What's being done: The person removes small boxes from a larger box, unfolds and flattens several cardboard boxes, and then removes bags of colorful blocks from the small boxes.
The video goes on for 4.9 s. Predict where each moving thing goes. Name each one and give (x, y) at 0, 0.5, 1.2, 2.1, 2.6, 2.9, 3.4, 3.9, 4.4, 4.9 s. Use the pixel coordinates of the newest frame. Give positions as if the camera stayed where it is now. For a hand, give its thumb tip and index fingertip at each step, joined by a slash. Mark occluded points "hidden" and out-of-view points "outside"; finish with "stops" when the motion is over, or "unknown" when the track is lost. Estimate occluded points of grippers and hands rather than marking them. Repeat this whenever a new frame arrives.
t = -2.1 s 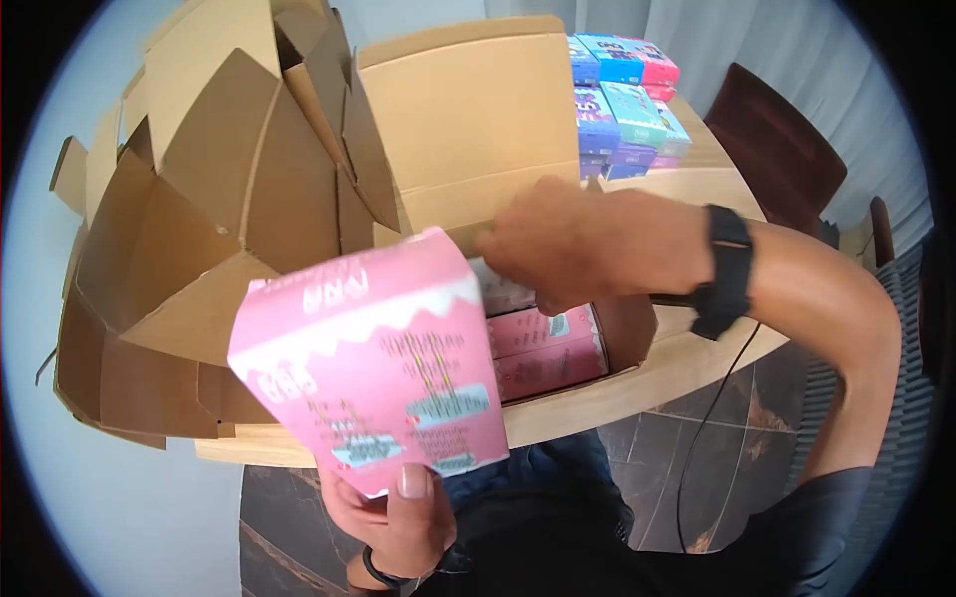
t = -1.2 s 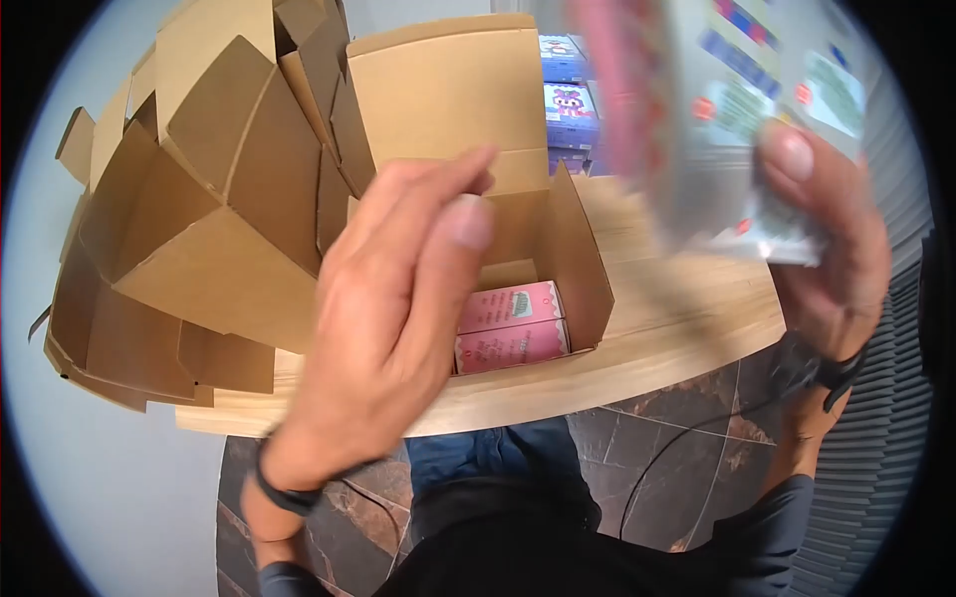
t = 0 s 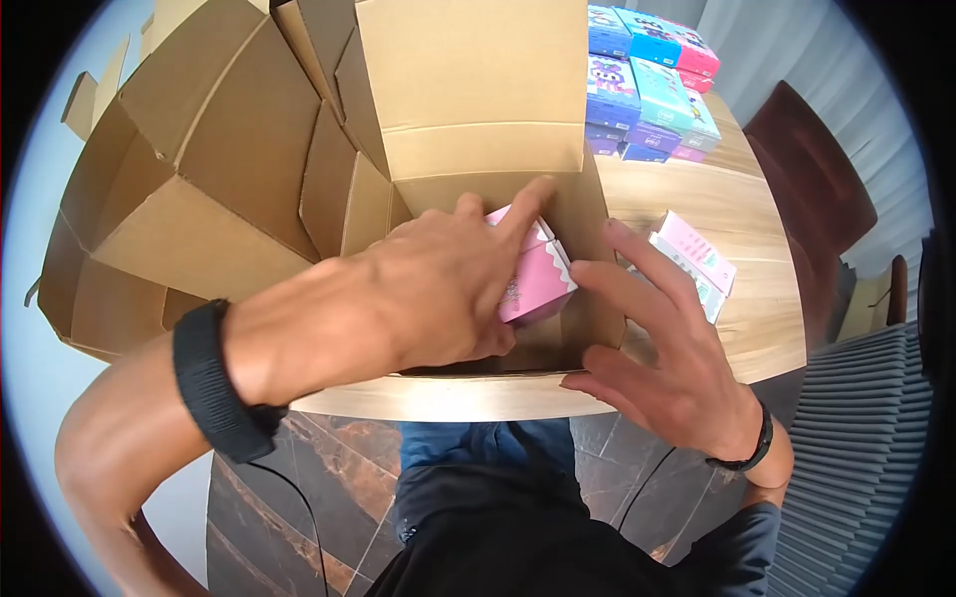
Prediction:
pink toy box: (698, 251) (698, 251) (698, 251) (698, 251) (793, 187) (416, 119) (360, 199) (418, 233) (431, 237) (443, 240)
gray toy box: (687, 284) (687, 284) (687, 284) (687, 284) (754, 232) (423, 235) (411, 231) (500, 180) (580, 97) (595, 157)
pink toy box: (520, 228) (459, 271) (419, 293) (442, 306) (446, 304) (447, 309) (452, 317) (442, 302) (455, 300) (470, 298)
pink toy box: (535, 281) (531, 267) (435, 335) (465, 350) stops
open cardboard carton with lid: (500, 246) (500, 246) (470, 252) (485, 270) (487, 262) (499, 264) (508, 251) (516, 261) (494, 259) (494, 259)
left hand: (494, 328)/(496, 229) (474, 329)/(494, 179) (428, 393)/(430, 373) (436, 390)/(437, 327) (434, 384)/(436, 335) (436, 393)/(440, 341) (441, 402)/(427, 357) (439, 397)/(427, 348) (472, 255)/(497, 229) (491, 247)/(516, 244)
right hand: (585, 398)/(599, 358) (549, 291)/(466, 128) (457, 359)/(434, 286) (721, 311)/(751, 201) (781, 275)/(845, 207) (573, 249)/(448, 5) (486, 268)/(372, 154) (571, 224)/(524, 106) (584, 165)/outside (614, 188)/(585, 26)

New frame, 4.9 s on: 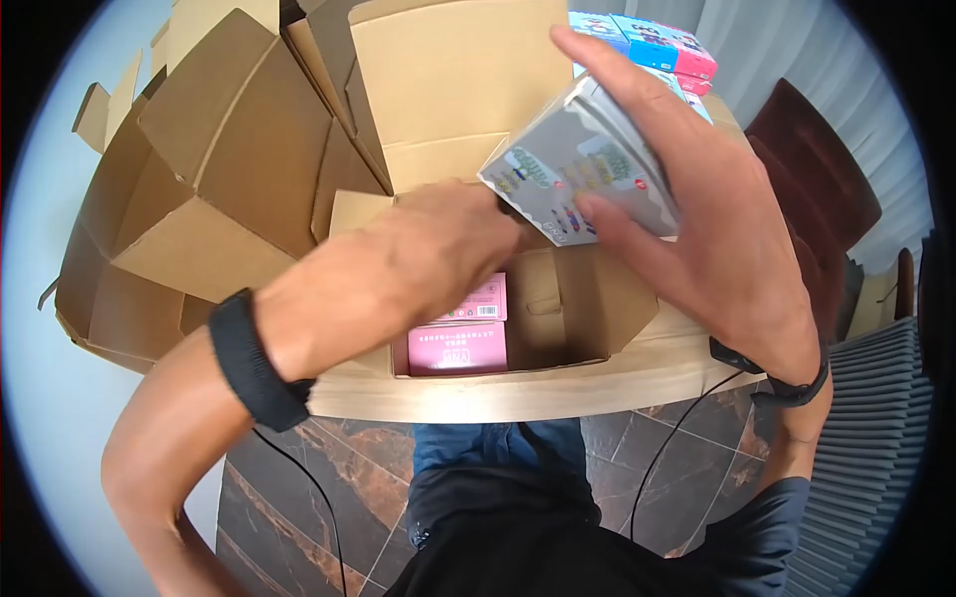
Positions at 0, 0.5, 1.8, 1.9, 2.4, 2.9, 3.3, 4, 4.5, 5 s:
pink toy box: (448, 248) (459, 251) (437, 248) (439, 247) (435, 248) (436, 249) (453, 244) (458, 205) (464, 164) (629, 183)
gray toy box: (580, 167) (511, 198) (466, 241) (472, 238) (485, 263) (487, 238) (494, 253) (494, 283) stops
pink toy box: (475, 301) (476, 297) (480, 297) (483, 304) (480, 297) (481, 297) (469, 294) (445, 279) (465, 283) (469, 263)
left hand: (494, 253)/(517, 250) (458, 348)/(461, 254) (420, 322)/(462, 267) (417, 314)/(456, 263) (424, 315)/(458, 259) (426, 317)/(455, 259) (426, 332)/(439, 257) (383, 349)/(425, 310) (422, 332)/(465, 287) (468, 294)/(476, 269)
right hand: (601, 194)/(564, 46) (578, 222)/(529, 107) (521, 260)/(530, 215) (487, 277)/(495, 225) (536, 275)/(504, 239) (538, 266)/(514, 223) (536, 271)/(523, 249) (470, 257)/(436, 239) (522, 163)/(436, 81) (712, 214)/(694, 72)

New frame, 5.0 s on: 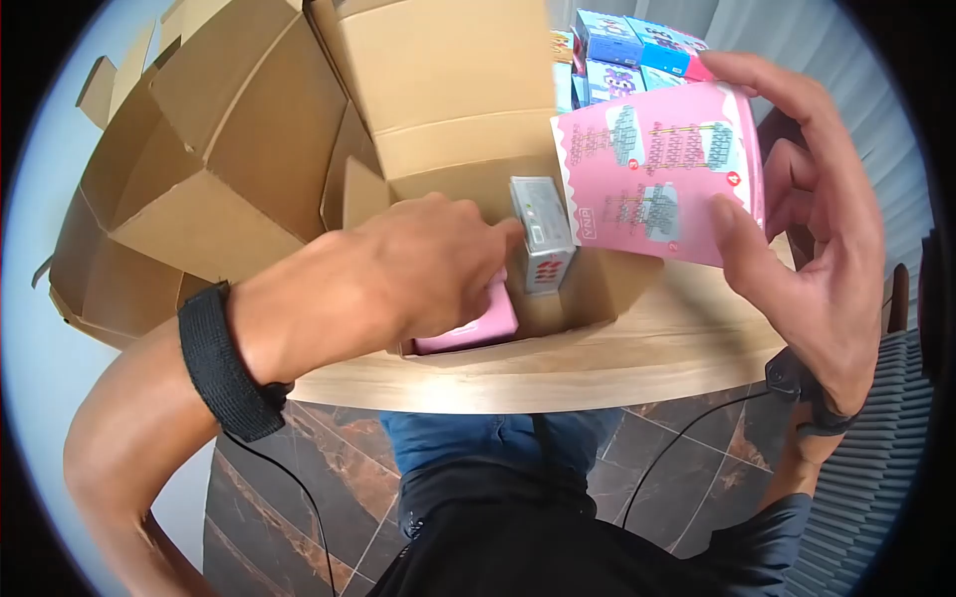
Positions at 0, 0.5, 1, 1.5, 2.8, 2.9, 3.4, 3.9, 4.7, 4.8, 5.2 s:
pink toy box: (657, 175) (618, 256) (654, 188) (564, 137) (473, 203) (464, 240) stops
pink toy box: (481, 250) (484, 233) (518, 211) (518, 227) stops
pink toy box: (475, 321) (475, 321) (475, 321) (480, 274) (451, 278) (440, 283) (443, 322) (434, 290) (492, 290) (499, 299) (501, 301)
open cardboard carton with lid: (493, 239) (493, 239) (493, 239) (493, 239) (493, 239) (493, 239) (486, 253) (492, 249) (502, 249) (502, 249) (505, 261)
left hand: (480, 281)/(487, 257) (509, 212)/(465, 229) (513, 223)/(497, 209) (497, 306)/(479, 289) (409, 278)/(425, 250) (386, 268)/(411, 234) (448, 397)/(465, 364) (477, 373)/(450, 328) (439, 328)/(471, 270) (439, 338)/(470, 290) (463, 337)/(492, 280)
right hand: (732, 210)/(719, 76) (678, 277)/(631, 158) (720, 203)/(704, 98) (605, 145)/(572, 74) (504, 283)/(492, 256) (503, 314)/(501, 283) (516, 329)/(487, 300) (498, 321)/(485, 287) (582, 391)/(612, 309) (572, 388)/(607, 325) (562, 379)/(601, 333)

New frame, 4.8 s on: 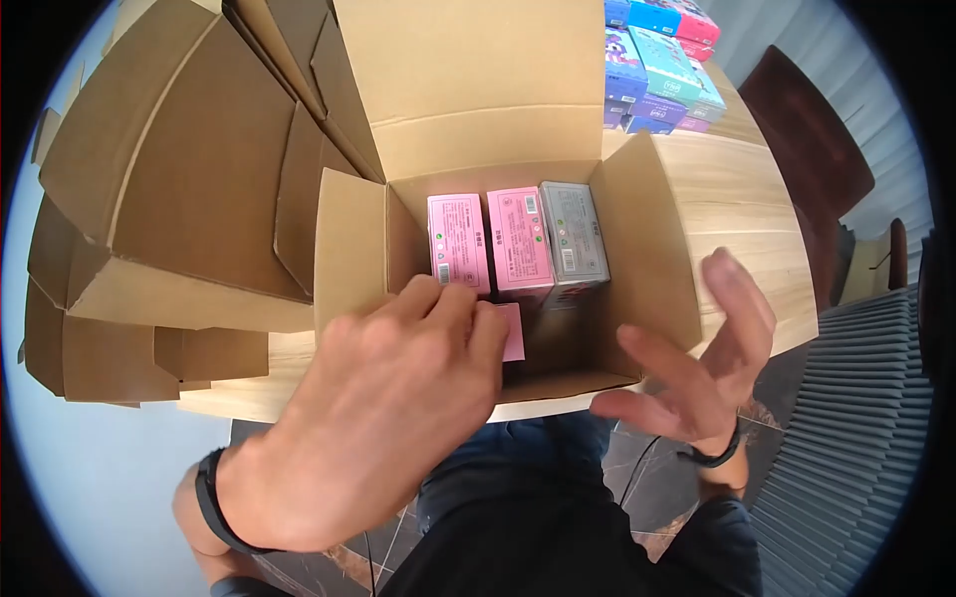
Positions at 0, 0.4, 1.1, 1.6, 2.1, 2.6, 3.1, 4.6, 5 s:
pink toy box: (457, 240) (457, 240) (457, 240) (464, 208) (469, 245) (461, 301) (422, 285) (744, 241) (744, 241)
gray toy box: (574, 236) (574, 236) (574, 236) (574, 236) (574, 236) (574, 236) (574, 236) (574, 236) (558, 290)
pink toy box: (518, 240) (518, 240) (518, 240) (518, 240) (518, 240) (518, 240) (518, 240) (528, 270) (511, 274)
pink toy box: (505, 331) (506, 328) (575, 349) (575, 349) (516, 360) (510, 341) (872, 175) (704, 221) (704, 221)
left hand: (438, 377)/(468, 320) (466, 367)/(492, 299) (523, 311)/(546, 221) (479, 307)/(540, 227) (437, 288)/(480, 248) (435, 286)/(491, 242) (375, 416)/(433, 260) (494, 327)/(500, 257) (441, 296)/(478, 248)
right hand: (593, 414)/(629, 344) (579, 399)/(622, 348) (580, 397)/(626, 349) (641, 351)/(655, 307) (602, 358)/(597, 335) (584, 340)/(524, 294) (904, 235)/(875, 207) (599, 416)/(640, 355) (583, 300)/(575, 243)

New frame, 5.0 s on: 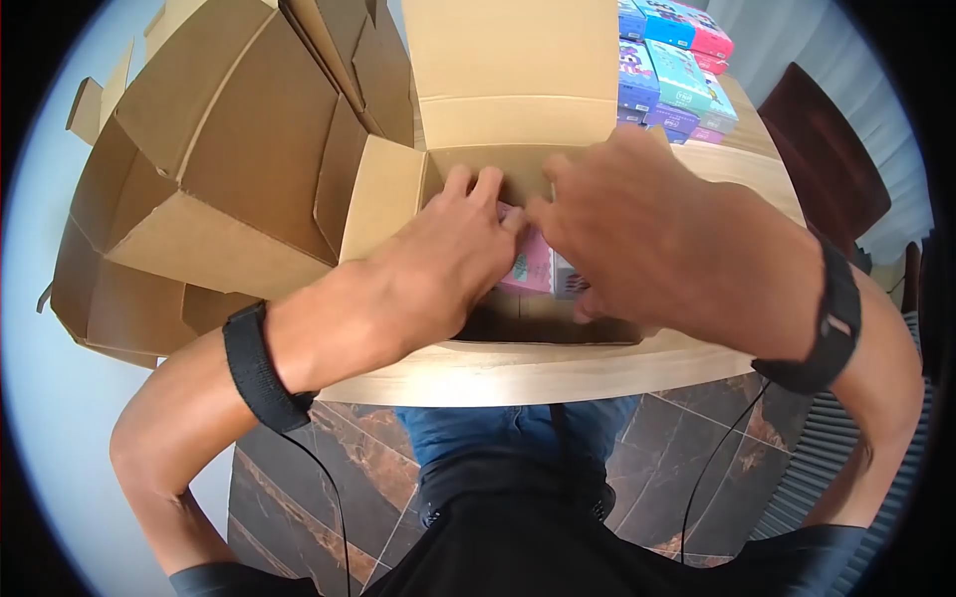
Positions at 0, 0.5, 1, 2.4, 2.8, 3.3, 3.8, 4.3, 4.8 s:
gray toy box: (568, 272) (586, 196) (657, 236) (505, 246) (526, 304) (522, 259) (536, 275) (537, 278) (683, 147)
pink toy box: (526, 257) (524, 300) (520, 328) (476, 268) (476, 268) (476, 268) (476, 268) (476, 268) (513, 329)
open cardboard carton with lid: (523, 231) (523, 231) (523, 231) (466, 240) (505, 240) (508, 240) (519, 243) stops
left hand: (460, 274)/(498, 233) (517, 304)/(501, 264) (492, 313)/(506, 276) (467, 376)/(469, 362) (460, 371)/(446, 373) (465, 363)/(453, 365) (472, 358)/(438, 361) (477, 364)/(436, 365) (484, 318)/(512, 282)
right hand: (590, 283)/(584, 230) (621, 284)/(583, 183) (652, 313)/(703, 233) (529, 310)/(537, 231) (572, 339)/(543, 257) (542, 304)/(516, 244) (558, 306)/(524, 252) (577, 326)/(535, 261) (709, 256)/(638, 118)

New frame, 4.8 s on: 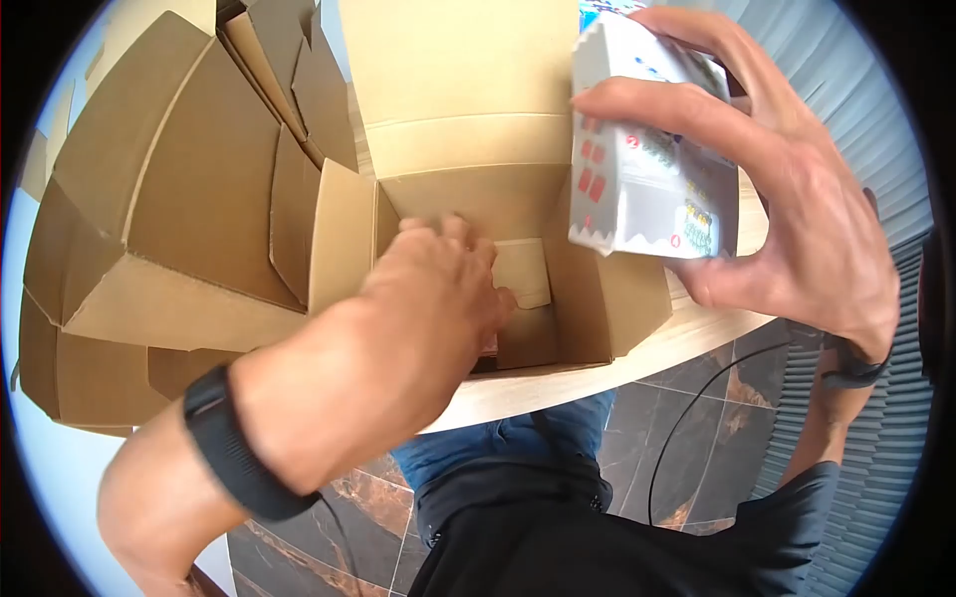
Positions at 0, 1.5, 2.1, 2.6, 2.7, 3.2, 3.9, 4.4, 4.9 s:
gray toy box: (651, 142) (644, 267) (526, 199) (506, 216) (507, 207) (547, 178) (528, 181) (458, 275) (434, 305)
pink toy box: (488, 343) (513, 308) (495, 330) (495, 330) (495, 330) (527, 353) (440, 278) (415, 307) hidden
open cardboard carton with lid: (485, 254) (485, 254) (434, 273) (460, 264) (452, 267) (473, 260) (473, 260) (460, 265) (454, 256)
left hand: (459, 337)/(481, 296) (473, 307)/(522, 275) (530, 409)/(535, 369) (498, 431)/(507, 400) (491, 393)/(516, 354) (526, 354)/(538, 304) (453, 338)/(456, 327) (489, 393)/(467, 380) (473, 388)/(447, 360)
right hand: (683, 245)/(605, 118) (698, 351)/(621, 267) (632, 291)/(517, 218) (664, 329)/(461, 225) (640, 310)/(462, 193) (589, 252)/(511, 145) (576, 246)/(490, 151) (517, 322)/(436, 263) (517, 237)/(490, 203)

